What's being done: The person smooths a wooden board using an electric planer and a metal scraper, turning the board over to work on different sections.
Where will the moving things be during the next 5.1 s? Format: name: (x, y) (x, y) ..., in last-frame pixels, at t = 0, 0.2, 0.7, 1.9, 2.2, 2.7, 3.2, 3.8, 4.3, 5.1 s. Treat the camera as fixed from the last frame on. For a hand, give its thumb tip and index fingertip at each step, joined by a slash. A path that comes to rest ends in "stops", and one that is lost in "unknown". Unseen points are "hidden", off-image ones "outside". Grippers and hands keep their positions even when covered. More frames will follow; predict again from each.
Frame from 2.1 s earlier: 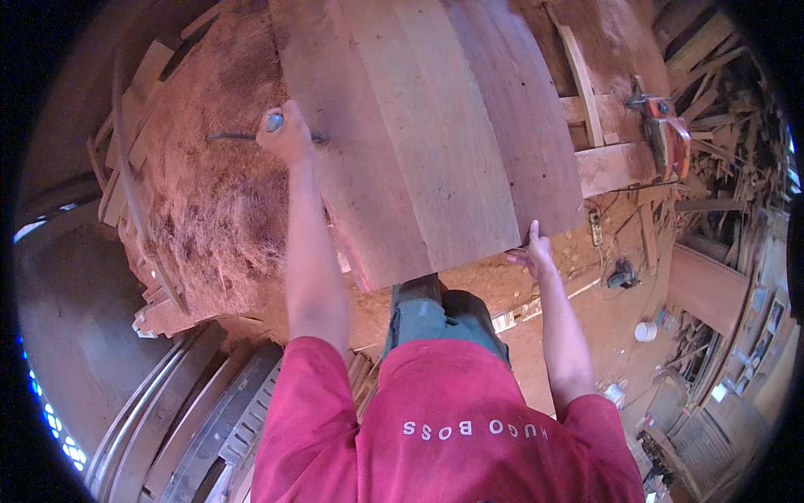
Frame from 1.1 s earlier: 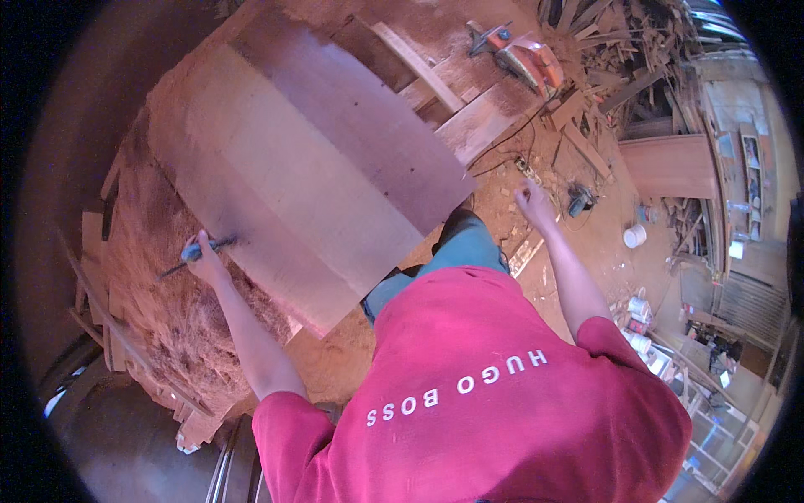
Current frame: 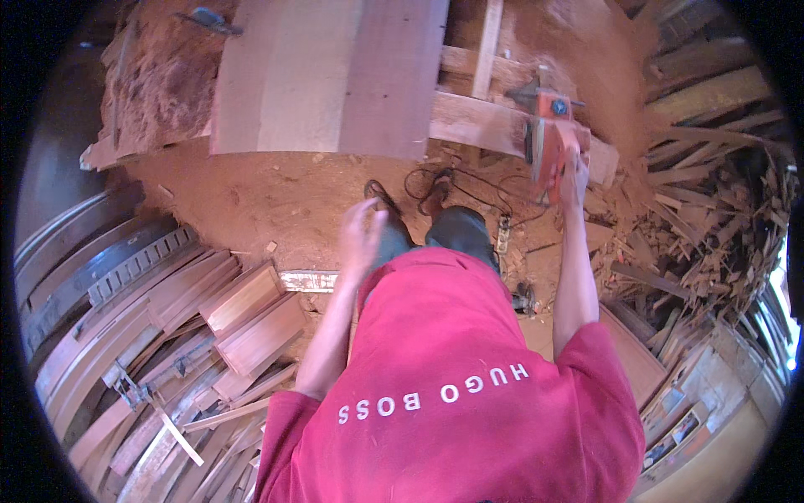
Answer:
orange electric planer: (557, 143) (462, 165) (326, 191) (439, 162) (406, 156) (323, 152) (247, 152) (232, 157) (433, 167) (276, 154)
left hand: (380, 218)/(372, 205) (434, 210)/(443, 177) (337, 227)/(344, 204) (410, 172)/(375, 182) (380, 169)/(348, 180) (298, 165)/(287, 173) (229, 167)/(223, 171) (214, 179)/(214, 181) (402, 179)/(369, 186) (257, 167)/(244, 174)
right hand: (568, 146)/(557, 160) (491, 176)/(484, 190) (336, 225)/(340, 204) (463, 180)/(462, 166) (431, 173)/(431, 161) (333, 168)/(337, 155) (247, 168)/(246, 149) (229, 175)/(214, 150) (459, 190)/(452, 170) (282, 170)/(283, 153)

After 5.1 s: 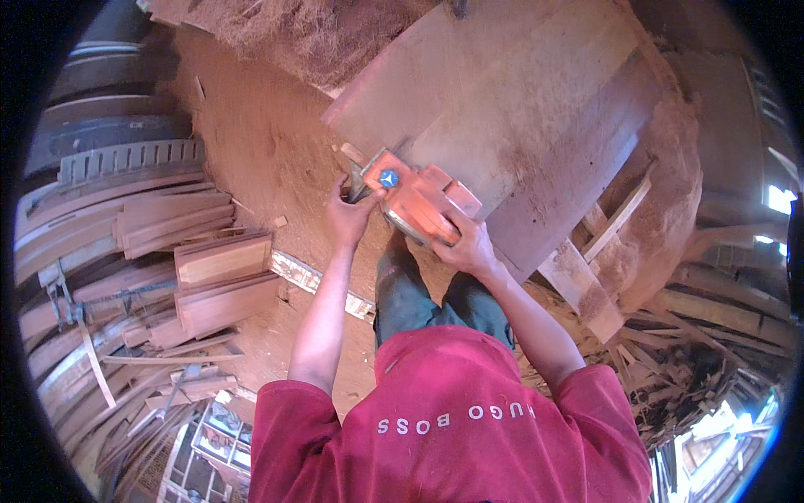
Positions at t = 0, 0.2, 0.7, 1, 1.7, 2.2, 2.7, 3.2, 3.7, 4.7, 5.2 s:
orange electric planer: (421, 201) (389, 174) (313, 116) (439, 222) (485, 263) (379, 165) (349, 151) (524, 302) (465, 243) (357, 151) (519, 297)
left hand: (383, 192)/(350, 176) (348, 167)/(317, 156) (268, 117)/(255, 114) (390, 208)/(372, 199) (453, 253)/(420, 234) (333, 158)/(309, 151) (297, 144)/(282, 138) (497, 299)/(463, 275) (436, 234)/(394, 214) (311, 144)/(287, 139) (495, 294)/(459, 271)
right hand: (433, 239)/(442, 218) (399, 210)/(405, 186) (312, 146)/(318, 95) (452, 262)/(461, 228) (497, 298)/(505, 282) (381, 197)/(385, 158) (353, 187)/(359, 145) (531, 336)/(538, 321) (482, 280)/(486, 264) (360, 185)/(361, 142) (527, 331)/(533, 313)

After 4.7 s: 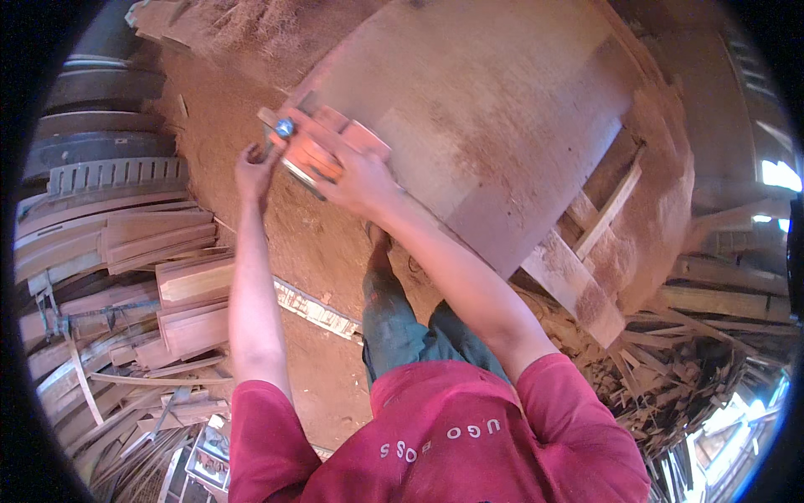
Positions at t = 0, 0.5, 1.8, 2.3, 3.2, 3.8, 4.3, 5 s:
orange electric planer: (323, 150) (508, 302) (451, 256) (453, 253) (438, 242) (359, 163) (317, 135) (499, 287)
left hand: (279, 147)/(257, 144) (481, 300)/(439, 277) (455, 197)/(467, 188) (430, 217)/(442, 223) (347, 127)/(343, 127) (317, 153)/(291, 154) (264, 105)/(253, 110) (468, 275)/(424, 260)
right hand: (320, 180)/(321, 135) (520, 340)/(525, 320) (455, 299)/(466, 277) (454, 296)/(466, 277) (447, 287)/(460, 269) (369, 194)/(376, 176) (300, 134)/(317, 115) (519, 317)/(525, 310)

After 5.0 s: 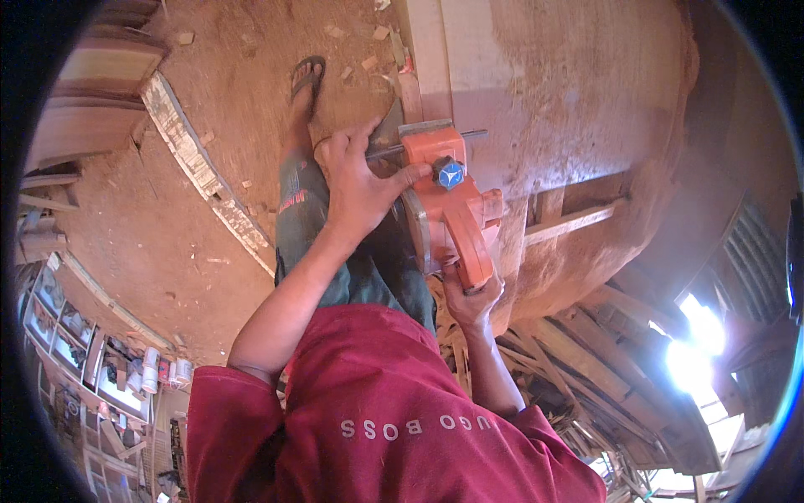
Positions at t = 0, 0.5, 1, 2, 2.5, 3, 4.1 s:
orange electric planer: (452, 214) outside outside (439, 40) outside (444, 155) outside
left hand: (424, 175)/(377, 121) outside unknown
right hand: (450, 265)/(461, 261) outside outside (442, 118)/(454, 110) outside (455, 223)/(463, 213) outside

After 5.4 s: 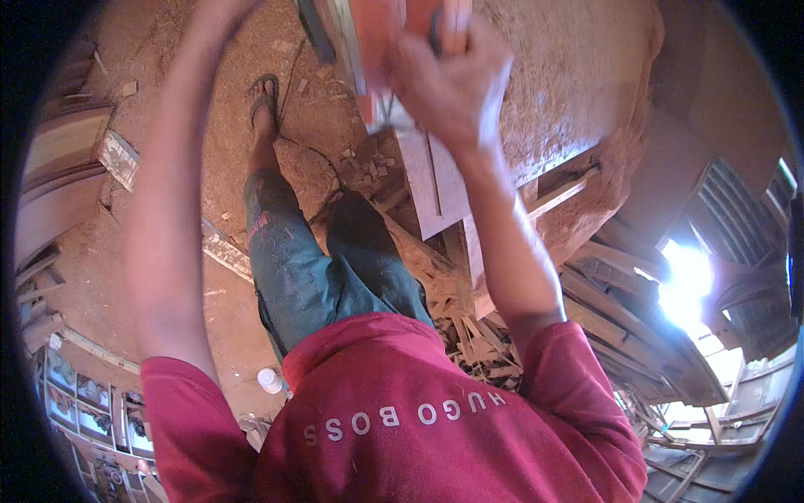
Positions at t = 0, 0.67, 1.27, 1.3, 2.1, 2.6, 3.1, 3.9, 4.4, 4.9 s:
orange electric planer: (392, 44) (453, 309) (437, 270) (438, 266) (422, 137) (424, 200) (414, 155) (422, 203) (411, 156) outside
left hand: outside (424, 310)/(391, 280) (413, 254)/(373, 216) (413, 251)/(374, 213) (371, 87)/(319, 42) (380, 166)/(333, 115) (372, 109)/(310, 60) (383, 170)/(339, 123) (371, 115)/(317, 69) unknown
right hand: (395, 25)/(417, 17) (461, 357)/(470, 336) (441, 320)/(451, 300) (441, 316)/(451, 298) (424, 206)/(444, 187) (421, 269)/(448, 224) (416, 234)/(433, 203) (426, 267)/(438, 239) (417, 240)/(430, 213) outside

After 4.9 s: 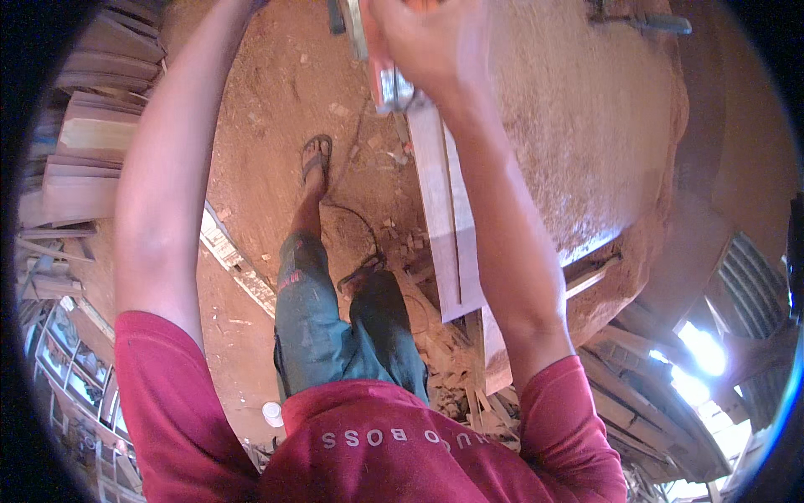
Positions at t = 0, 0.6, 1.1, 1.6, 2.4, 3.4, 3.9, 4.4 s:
orange electric planer: (383, 38) (450, 336) (435, 101) (436, 156) (447, 240) (452, 347) (445, 230) (417, 162)
left hand: outside (430, 324)/(398, 280) (379, 39)/(341, 5) (402, 39)/(349, 9) (410, 191)/(357, 132) (431, 330)/(401, 289) (412, 179)/(374, 132) (381, 36)/(337, 16)
right hand: (384, 12)/outside (445, 383)/(453, 371) (421, 159)/(444, 140) (428, 176)/(452, 156) (436, 308)/(453, 284) (444, 383)/(455, 376) (442, 295)/(455, 281) (423, 125)/(435, 116)

